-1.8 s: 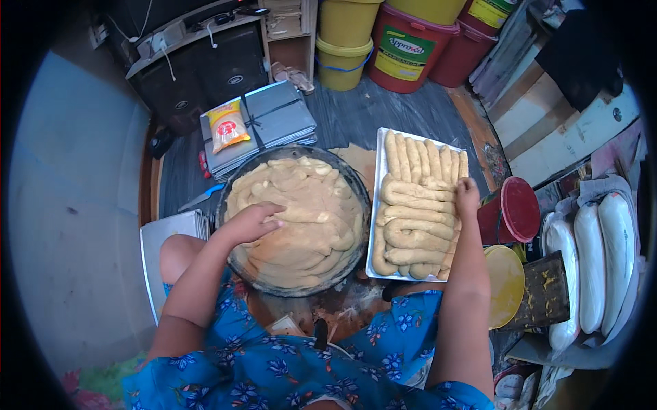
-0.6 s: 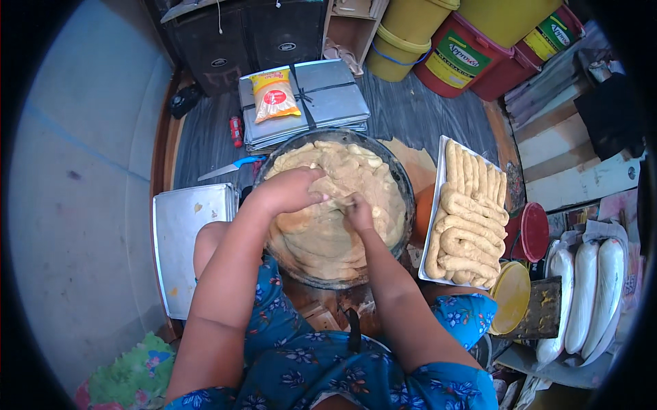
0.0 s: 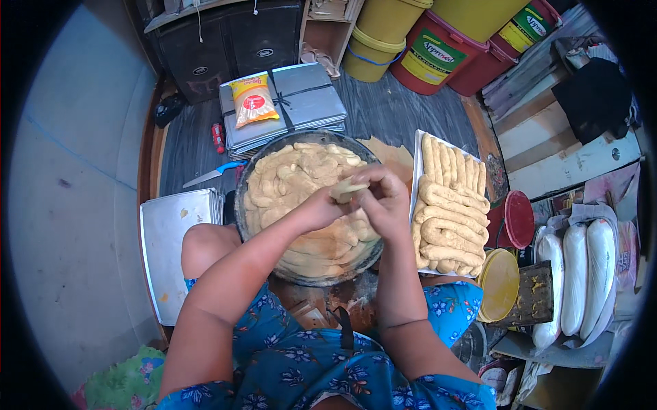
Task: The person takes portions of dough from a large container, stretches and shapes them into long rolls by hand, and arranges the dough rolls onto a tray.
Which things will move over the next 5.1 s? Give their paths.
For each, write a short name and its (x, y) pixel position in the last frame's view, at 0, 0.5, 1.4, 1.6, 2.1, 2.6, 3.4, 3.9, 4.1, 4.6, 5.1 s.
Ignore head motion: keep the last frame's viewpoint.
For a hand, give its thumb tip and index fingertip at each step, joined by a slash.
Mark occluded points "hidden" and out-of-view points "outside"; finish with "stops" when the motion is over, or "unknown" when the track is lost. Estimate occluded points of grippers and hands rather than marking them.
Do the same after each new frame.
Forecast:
long dough roll: (349, 190) (296, 156) (274, 171) (292, 208) (315, 197) (346, 121) (322, 247) (317, 254) (327, 258) (322, 243) (313, 255)
left hand: (358, 202)/(358, 189) (266, 112)/(278, 124) (260, 151)/(248, 130) (278, 178)/(274, 159) (303, 197)/(300, 175) (321, 183)/(311, 146) (314, 266)/(318, 236) (312, 268)/(315, 240) (315, 277)/(321, 249) (310, 270)/(311, 241) (292, 255)/(298, 244)
right hand: (361, 189)/(362, 174) (358, 220)/(363, 212) (309, 181)/(307, 159) (315, 200)/(321, 182) (333, 191)/(350, 197) (357, 118)/(359, 109) (328, 254)/(328, 229) (323, 261)/(323, 242) (338, 255)/(335, 244) (340, 219)/(342, 205) (329, 260)/(327, 250)

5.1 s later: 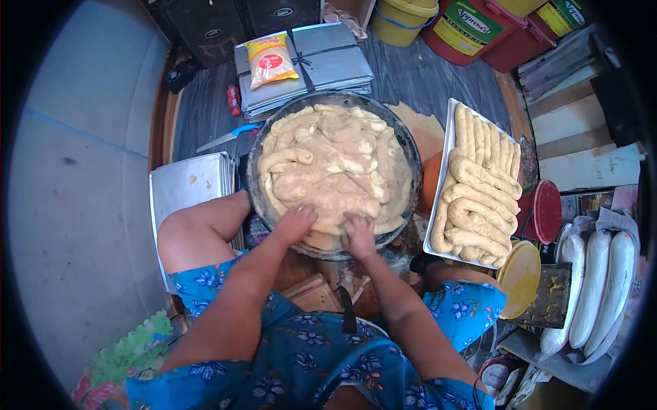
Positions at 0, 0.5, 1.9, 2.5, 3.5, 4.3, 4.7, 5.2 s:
long dough roll: (328, 227) (340, 207) (324, 199) (323, 194) (346, 201) (358, 181) (279, 224) (420, 226)
left hand: (307, 225)/(313, 213) (319, 208)/(314, 187) (323, 183)/(315, 165) (323, 186)/(317, 165) (346, 209)/(345, 196) (363, 123)/(372, 137) (274, 155)/(264, 109) unknown
right hand: (346, 232)/(344, 221) (374, 215)/(382, 203) (334, 223)/(338, 202) (330, 204)/(330, 186) (357, 214)/(352, 196) (329, 210)/(343, 177) (343, 217)/(340, 206) (314, 239)/(327, 208)

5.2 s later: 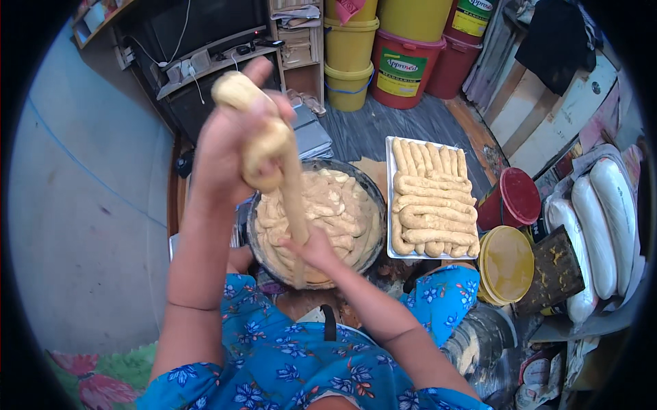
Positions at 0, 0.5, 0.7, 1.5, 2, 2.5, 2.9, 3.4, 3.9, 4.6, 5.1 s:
long dough roll: (287, 174) (233, 112) (292, 84) (344, 93) (433, 142) (447, 165) (429, 170) (427, 167) (433, 164) stops
left hand: (246, 108)/(269, 78) (186, 19)/(208, 12) outside (326, 5)/(328, 18) (471, 122)/(455, 119) (439, 139)/(438, 131) (399, 156)/(399, 155) (411, 170)/(408, 158) (292, 203)/(290, 187) (276, 204)/(274, 190) (263, 208)/(261, 193)
right hand: (284, 242)/(292, 225) (349, 201)/(351, 201) (354, 182)/(359, 162) (412, 166)/(410, 154) (424, 167)/(421, 149) (469, 178)/(469, 174) (464, 180)/(465, 173) unknown

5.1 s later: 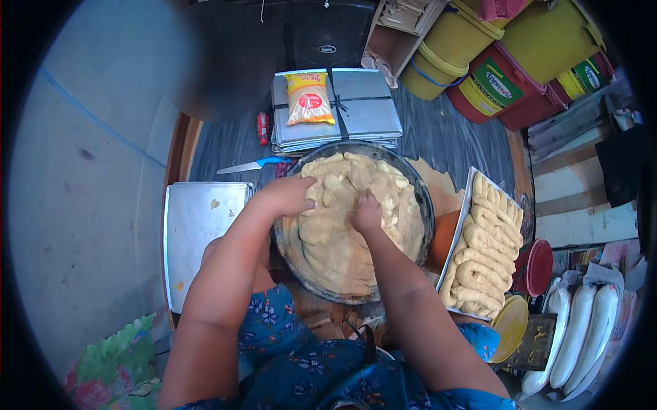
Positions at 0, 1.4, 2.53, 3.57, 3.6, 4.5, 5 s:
long dough roll: (354, 200) (339, 202) (360, 157) (378, 233) (369, 239) (350, 253) (339, 238)
left hand: (316, 207)/(314, 179) (318, 205)/(316, 177) (309, 199)/(306, 170) (359, 231)/(360, 202) (356, 228)/(358, 199) (342, 214)/(340, 187) (340, 215)/(338, 188)
right hand: (352, 213)/(360, 193) (344, 222)/(351, 209) (389, 137)/(390, 137) (413, 232)/(421, 223) (404, 234)/(412, 222) (323, 280)/(323, 256) (351, 267)/(359, 247)

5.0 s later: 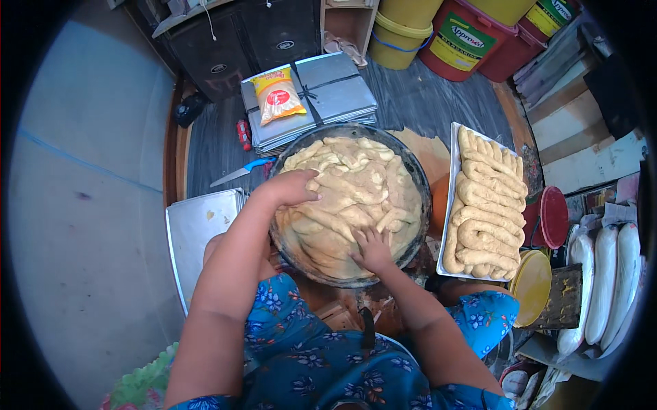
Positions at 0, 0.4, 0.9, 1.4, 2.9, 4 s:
long dough roll: (334, 223) (332, 216) (344, 221) (347, 214) (360, 215) (517, 165)
right hand: (351, 250)/(356, 228) (323, 220)/(324, 208) (336, 241)/(331, 228) (339, 223)/(351, 216) (359, 226)/(366, 210) (576, 194)/(575, 187)

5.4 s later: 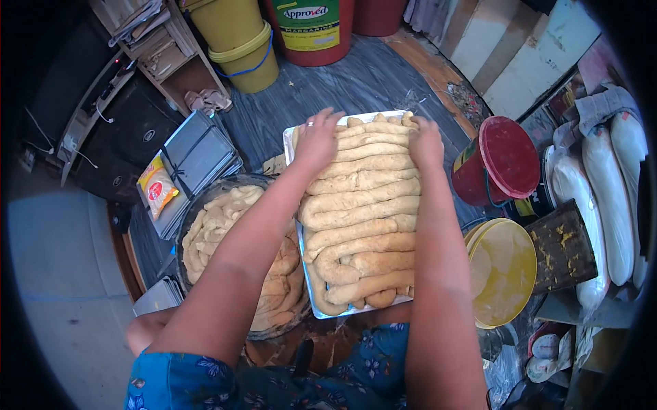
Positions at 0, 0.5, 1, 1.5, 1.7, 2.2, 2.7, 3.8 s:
long dough roll: (372, 129) (354, 135) stops
yellow bucket lid: (501, 273) (501, 273) (500, 269) (503, 269) (503, 267) (485, 281) stops
left hand: (344, 133)/(343, 123) (410, 142)/(393, 121) (466, 300)/(463, 278) (463, 308)/(463, 294) (465, 308)/(465, 297) (411, 328)/(420, 304) (175, 253)/(184, 245) (169, 268)/(167, 251)
right hand: (412, 132)/(414, 123) (496, 141)/(490, 133) (464, 256)/(462, 258) (468, 271)/(467, 272) (472, 267)/(469, 268) (501, 243)/(493, 238) (480, 150)/(480, 145) (209, 229)/(208, 224)

